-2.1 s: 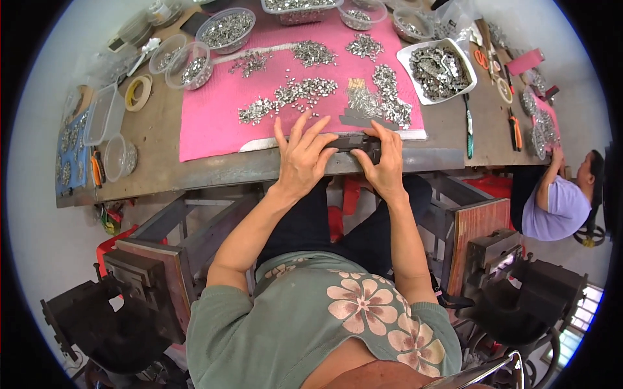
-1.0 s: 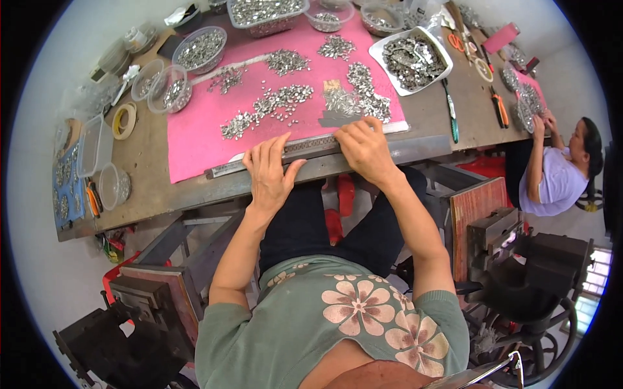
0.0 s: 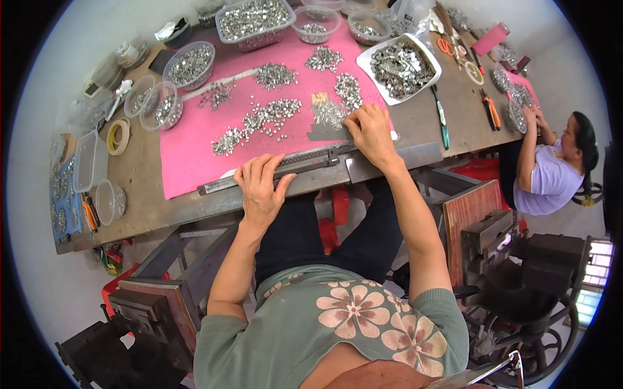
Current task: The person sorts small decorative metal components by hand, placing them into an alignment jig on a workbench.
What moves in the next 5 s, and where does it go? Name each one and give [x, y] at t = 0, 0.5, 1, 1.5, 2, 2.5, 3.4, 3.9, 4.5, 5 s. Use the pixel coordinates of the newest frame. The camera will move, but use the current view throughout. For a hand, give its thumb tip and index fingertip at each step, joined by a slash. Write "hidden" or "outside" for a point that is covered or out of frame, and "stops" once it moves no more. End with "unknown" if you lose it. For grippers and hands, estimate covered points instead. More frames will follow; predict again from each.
left hand: [292, 176]/[279, 155] [323, 98]/[325, 93] [331, 88]/[329, 86] [326, 67]/[326, 66] [330, 71]/[334, 67] [309, 98]/[310, 94] [292, 142]/[291, 139] [311, 160]/[309, 155] [320, 160]/[313, 147] [302, 167]/[295, 153]
right hand: [346, 123]/[352, 122] [355, 134]/[359, 131] [363, 135]/[366, 134] [364, 136]/[368, 136] [365, 136]/[368, 135] [359, 80]/[358, 77] [342, 135]/[343, 132] [327, 158]/[324, 153] [374, 111]/[373, 106] [360, 90]/[362, 89]

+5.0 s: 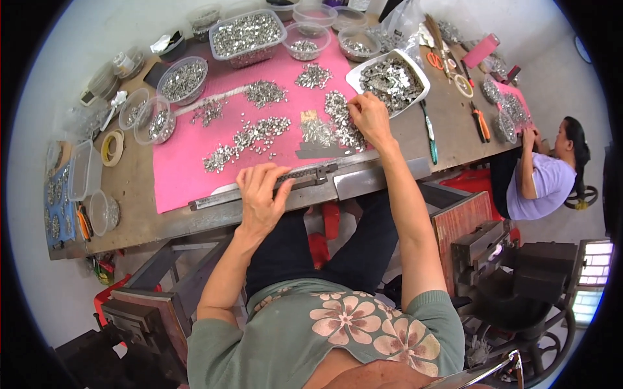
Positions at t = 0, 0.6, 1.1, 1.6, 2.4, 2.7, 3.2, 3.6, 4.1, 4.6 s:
left hand: [292, 183]/[285, 169] [267, 198]/[253, 178] [270, 193]/[257, 174] [300, 174]/[288, 161] [282, 169]/[284, 159] [291, 169]/[292, 161] [290, 170]/[291, 162] [291, 169]/[294, 162] [256, 164]/[244, 144] [262, 175]/[238, 149]
right hand: [350, 105]/[352, 104] [329, 146]/[329, 141] [307, 177]/[303, 171] [356, 148]/[356, 144] [315, 172]/[314, 168] [330, 171]/[326, 165] [355, 154]/[354, 150] [333, 140]/[332, 136] [315, 141]/[311, 136] [282, 154]/[276, 147]

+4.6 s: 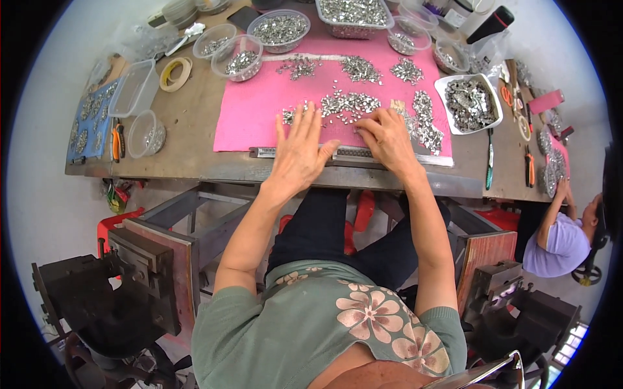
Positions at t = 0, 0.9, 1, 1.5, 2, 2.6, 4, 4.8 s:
left hand: [339, 146]/[319, 113] [315, 123]/[313, 120] [317, 125]/[316, 121] [318, 131]/[316, 127] [338, 155]/[336, 150] [317, 123]/[319, 119] [325, 127]/[321, 124] [328, 126]/[324, 124]
right hand: [360, 132]/[356, 123] [339, 127]/[338, 122] [342, 127]/[341, 122] [342, 127]/[342, 122] [351, 154]/[355, 151] [339, 129]/[342, 126] [335, 123]/[337, 119] [364, 151]/[365, 147]

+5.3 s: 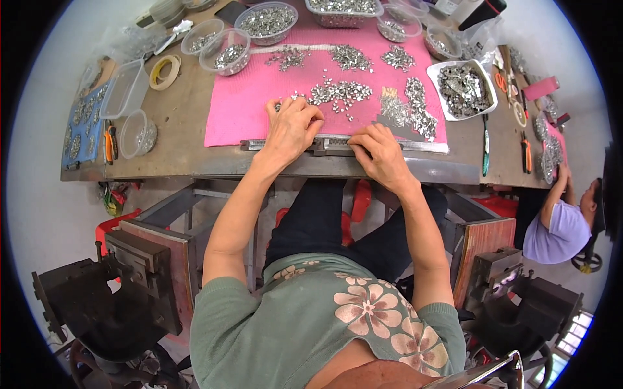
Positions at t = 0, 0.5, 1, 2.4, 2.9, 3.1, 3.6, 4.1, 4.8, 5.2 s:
left hand: [320, 122]/[318, 117] [308, 124]/[310, 109] [318, 128]/[320, 120] [319, 121]/[319, 117] [313, 113]/[313, 108] [320, 113]/[316, 109] [319, 117]/[317, 114] [361, 145]/[360, 141] [362, 142]/[361, 133] [360, 142]/[361, 134]
right hand: [357, 147]/[354, 140] [331, 115]/[317, 86] [356, 121]/[348, 107] [360, 146]/[362, 142] [327, 114]/[330, 110] [338, 116]/[342, 114] [364, 146]/[367, 143] [379, 144]/[381, 136] stops

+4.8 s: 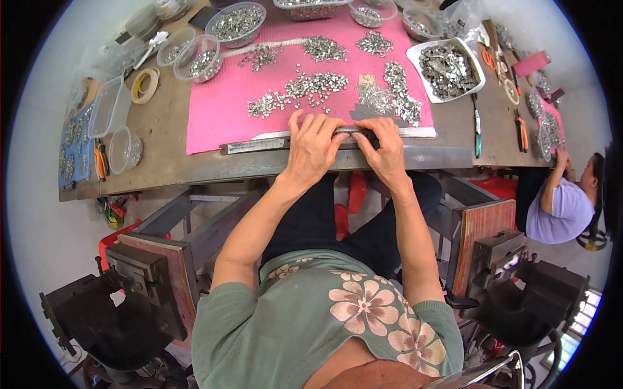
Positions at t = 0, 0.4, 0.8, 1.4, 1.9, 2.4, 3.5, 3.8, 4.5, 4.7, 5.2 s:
left hand: [342, 134]/[340, 124] [340, 134]/[340, 126] [341, 134]/[339, 126] [342, 134]/[342, 129] [320, 139]/[315, 129] [305, 154]/[297, 146] [306, 135]/[301, 119] [316, 126]/[318, 106] [305, 119]/[301, 116] stops
right hand: [357, 135]/[360, 124] [360, 134]/[360, 125] [358, 135]/[360, 120] [359, 136]/[356, 118] [367, 137]/[369, 120] [363, 154]/[371, 141] [362, 134]/[363, 121] [334, 114]/[333, 107] [330, 114]/[331, 110] [329, 122]/[330, 119] [325, 127]/[325, 123]

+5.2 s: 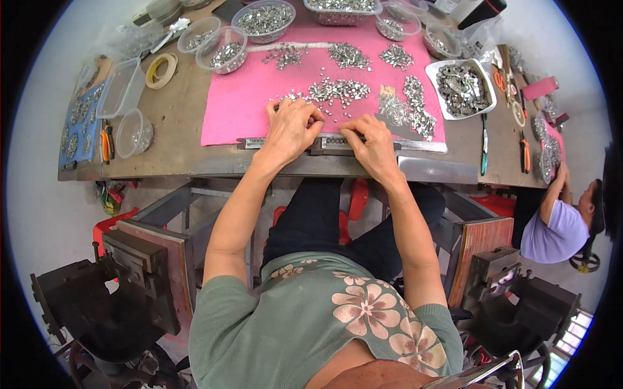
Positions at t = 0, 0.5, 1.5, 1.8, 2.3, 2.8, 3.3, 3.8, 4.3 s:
left hand: [320, 124]/[316, 121] [332, 142]/[329, 135] [340, 144]/[339, 136] [339, 144]/[337, 136] [342, 140]/[338, 133] [334, 126]/[333, 119] [318, 137]/[320, 125] [318, 119]/[318, 113] [320, 117]/[317, 111]
right hand: [342, 133]/[343, 129] [345, 127]/[348, 127] [354, 127]/[356, 126] [349, 138]/[350, 136] [352, 120]/[356, 119] [358, 134]/[356, 131] [352, 133]/[345, 120] [354, 117]/[352, 112] [346, 109]/[348, 106]

